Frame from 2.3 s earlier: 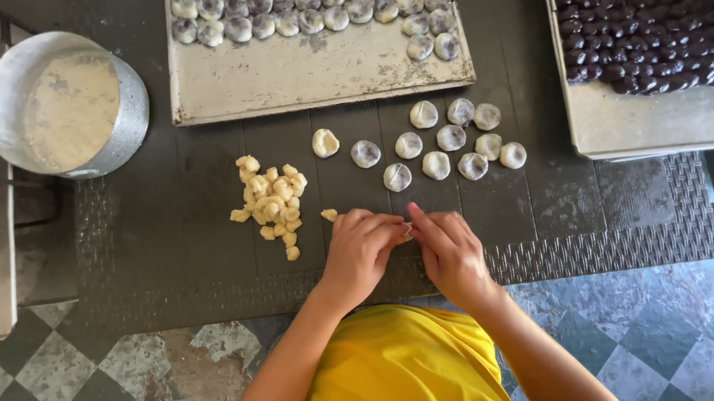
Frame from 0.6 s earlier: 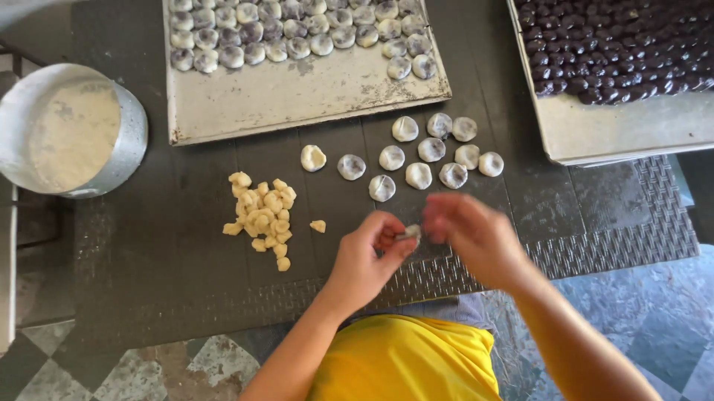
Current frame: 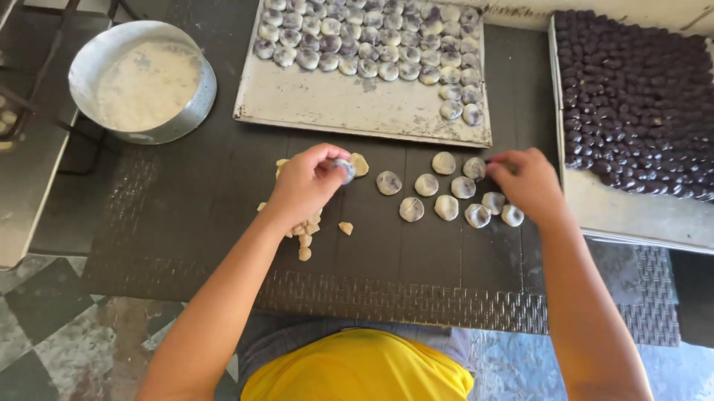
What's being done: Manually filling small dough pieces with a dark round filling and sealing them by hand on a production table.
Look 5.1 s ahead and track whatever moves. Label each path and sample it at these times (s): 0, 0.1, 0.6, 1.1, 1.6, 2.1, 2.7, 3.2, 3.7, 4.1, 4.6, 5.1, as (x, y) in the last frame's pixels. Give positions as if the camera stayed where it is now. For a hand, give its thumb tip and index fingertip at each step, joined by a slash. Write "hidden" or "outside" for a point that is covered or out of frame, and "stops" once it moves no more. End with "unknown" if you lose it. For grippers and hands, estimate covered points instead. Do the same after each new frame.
filled dough round: (343, 170) (329, 156) (363, 125) (442, 115) (440, 118) (438, 121) (432, 112) (408, 85) stops
yellowish filled dough round: (357, 165) (354, 165) (382, 142) (451, 128) (452, 135) (451, 131) stops
filled dough round: (388, 183) (388, 183) (388, 183) (388, 183) (388, 183) (388, 183) (388, 183) (388, 183) (388, 183) (388, 183) (401, 179) (395, 138)
filled dough round: (444, 163) (444, 163) (444, 163) (444, 163) (444, 163) (444, 163) (444, 163) (444, 163) (444, 163) (444, 163) (439, 165) (485, 174)
filled dough round: (474, 168) (473, 167) (461, 106) (472, 125) (477, 127) (475, 124) hidden hidden hidden hidden (474, 131) (474, 131)
filled dough round: (499, 169) (500, 168) (486, 106) (495, 125) (495, 135) (489, 129) (453, 105) (424, 88) (425, 81) (430, 88) stops
left hand: (345, 172)/(349, 156) (354, 159)/(343, 155) (384, 145)/(383, 125) (457, 126)/(454, 116) (450, 147)/(459, 130) (447, 132)/(449, 123) (452, 120)/(444, 116) (411, 85)/(415, 75) (421, 88)/(415, 81) (414, 129)/(413, 103) (406, 190)/(407, 173) (434, 200)/(429, 182)
right hand: (490, 166)/(492, 161) (477, 172)/(486, 165) (460, 115)/(465, 95) (471, 131)/(475, 118) (470, 141)/(479, 123) (465, 129)/(473, 118) (456, 127)/(469, 117) (420, 87)/(425, 77) (431, 90)/(433, 79) (453, 133)/(458, 130) (430, 177)/(444, 154) (479, 182)/(477, 167)

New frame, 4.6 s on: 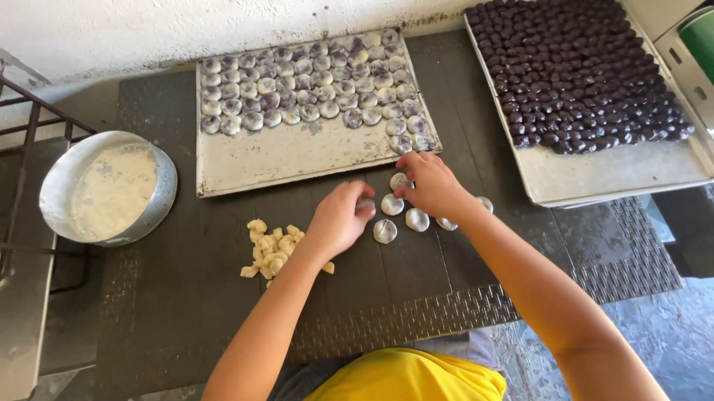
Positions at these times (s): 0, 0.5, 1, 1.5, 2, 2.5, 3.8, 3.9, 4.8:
filled dough round: (365, 207) (348, 171) (332, 135) (351, 127) hidden hidden (355, 133) stops
filled dough round: (385, 231) (385, 231) (385, 231) (385, 231) (385, 231) (385, 231) (408, 221) (410, 220) hidden
filled dough round: (392, 204) (396, 208) (344, 144) (359, 140) (360, 146) (361, 152) stops
filled dough round: (399, 182) (442, 179) (410, 137) hidden hidden hidden (375, 129) stops
filled dough round: (417, 219) (417, 219) (417, 219) (417, 219) (417, 219) (417, 219) (421, 222) (422, 227) (313, 130)
filled dough round: (426, 196) (426, 196) (395, 154) (376, 136) (377, 154) (376, 146) stops
filled dough round: (458, 202) (458, 202) (458, 202) (458, 202) (458, 202) (458, 202) (458, 202) (458, 202) (332, 125)
left hand: (373, 216)/(369, 199) (400, 218)/(391, 202) (348, 141)/(344, 129) (364, 136)/(358, 122) (361, 153)/(359, 139) (372, 164)/(358, 139) (421, 228)/(413, 215) (423, 233)/(416, 219) (315, 125)/(300, 114)
right hand: (394, 195)/(401, 170) (438, 188)/(433, 175) (396, 152)/(393, 142) (376, 136)/(379, 119) (376, 150)/(371, 141) (372, 155)/(371, 130) (460, 207)/(464, 191) (459, 210)/(467, 194) (333, 124)/(333, 109)

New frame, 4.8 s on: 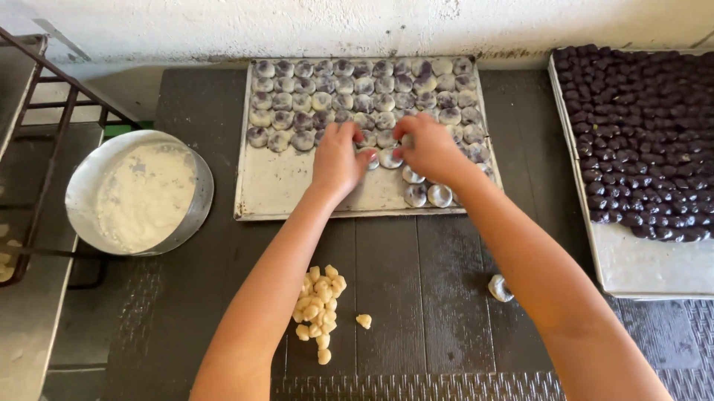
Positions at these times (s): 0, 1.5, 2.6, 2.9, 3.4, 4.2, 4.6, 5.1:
filled dough round: (500, 287) (500, 287) (393, 200) (395, 201) stops
small pale dough piece: (364, 321) (364, 321) (380, 356) (386, 370) (454, 329) (457, 340) stops
left hand: (373, 156)/(359, 141) (382, 216)/(386, 174) (385, 378)/(387, 377) (384, 379)/(385, 378) (424, 378)/(425, 356) (459, 388)/(459, 336) (462, 382)/(457, 337) (461, 378)/(457, 335)
right hand: (392, 157)/(396, 141) (417, 208)/(421, 167) (393, 201)/(394, 182) (383, 239)/(382, 199) (458, 346)/(447, 325) (665, 272)/(635, 267) outside outside

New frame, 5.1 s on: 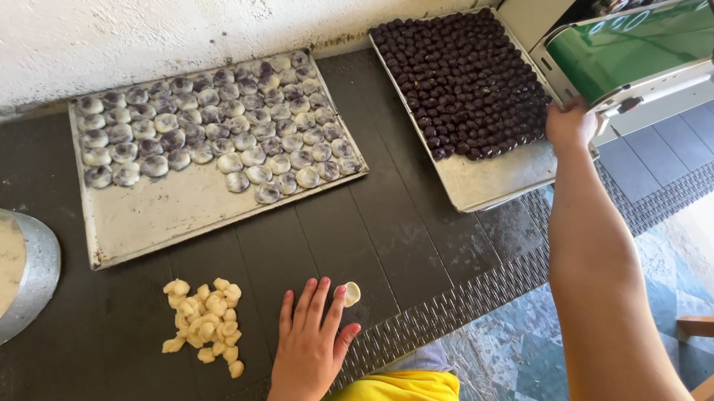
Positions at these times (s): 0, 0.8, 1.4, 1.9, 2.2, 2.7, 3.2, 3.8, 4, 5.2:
handful of dark filling balls: hidden hidden hidden hidden (461, 148) (432, 183) (401, 221) (385, 242) stops
handful of dark filling balls: (531, 129) (541, 145) (529, 163) (506, 185) (486, 195) (486, 195) (486, 195) (462, 201) (431, 207) (436, 237)
right hand: (554, 105)/(562, 108) (537, 113)/(548, 121) (502, 128)/(518, 127) (478, 126)/(489, 143) (456, 132)/(471, 149) (420, 144)/(454, 159) (391, 229)/(393, 216) (451, 163)/(453, 161) (411, 215)/(420, 198) (442, 250)/(439, 240)

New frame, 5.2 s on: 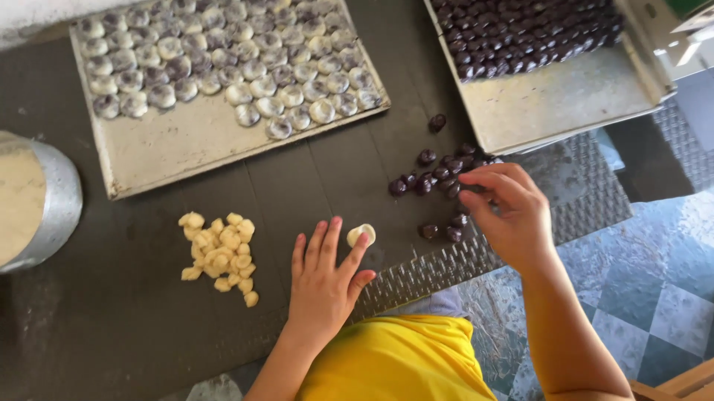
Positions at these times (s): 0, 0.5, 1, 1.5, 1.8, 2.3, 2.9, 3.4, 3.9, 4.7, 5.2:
small pale dough piece: (361, 236) (356, 238) (355, 240) (349, 248) (336, 246) (335, 247) (344, 251) (327, 173) stops
small pale dough piece: (251, 299) (251, 299) (251, 299) (251, 299) (251, 299) (251, 299) (252, 297) (290, 275) (326, 255) (336, 249) (321, 257)
dark filling ball: (428, 232) (383, 226) (367, 237) (351, 250) hidden hidden hidden hidden hidden hidden hidden
dark filling ball: (437, 123) (437, 123) (437, 123) (437, 123) (437, 123) (437, 123) (437, 123) (437, 123) (437, 123) (353, 204) hidden
left hand: (373, 273)/(366, 235) (368, 258)/(359, 228) (366, 251)/(354, 233) (336, 265)/(326, 239) (336, 262)/(319, 242) (333, 253)/(326, 253) (260, 299)/(239, 299) (283, 289)/(276, 278) (335, 294)/(313, 252) (327, 252)/(326, 249) (323, 266)/(313, 253)
right hand: (465, 191)/(462, 179) (375, 236)/(374, 218) (359, 243)/(355, 227) (354, 248)/(352, 237) (349, 235)/(347, 238) (337, 251)/(327, 235) (332, 258)/(323, 226) (323, 224)/(325, 201) (329, 293)/(319, 257) (357, 209)/(350, 198) (323, 265)/(321, 250)

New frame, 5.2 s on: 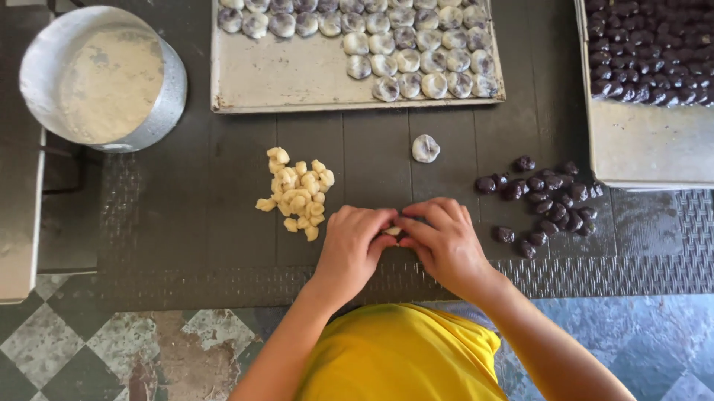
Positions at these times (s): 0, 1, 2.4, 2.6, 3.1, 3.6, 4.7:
small pale dough piece: (393, 229) (387, 229) (454, 151) stops
small pale dough piece: (266, 204) (266, 204) (357, 239) (369, 238) (397, 237) (399, 236) (405, 227)
left hand: (397, 239)/(394, 222) (393, 252)/(391, 243) (363, 250)/(357, 237) (381, 244)/(382, 222) (402, 278)/(395, 234) (396, 241)/(393, 232) (403, 242)/(398, 227)
right hand: (399, 238)/(400, 223) (398, 236)/(396, 232) (426, 191)/(436, 175) (381, 240)/(381, 227) (411, 265)/(403, 228) (437, 224)/(441, 203) (404, 234)/(401, 229)

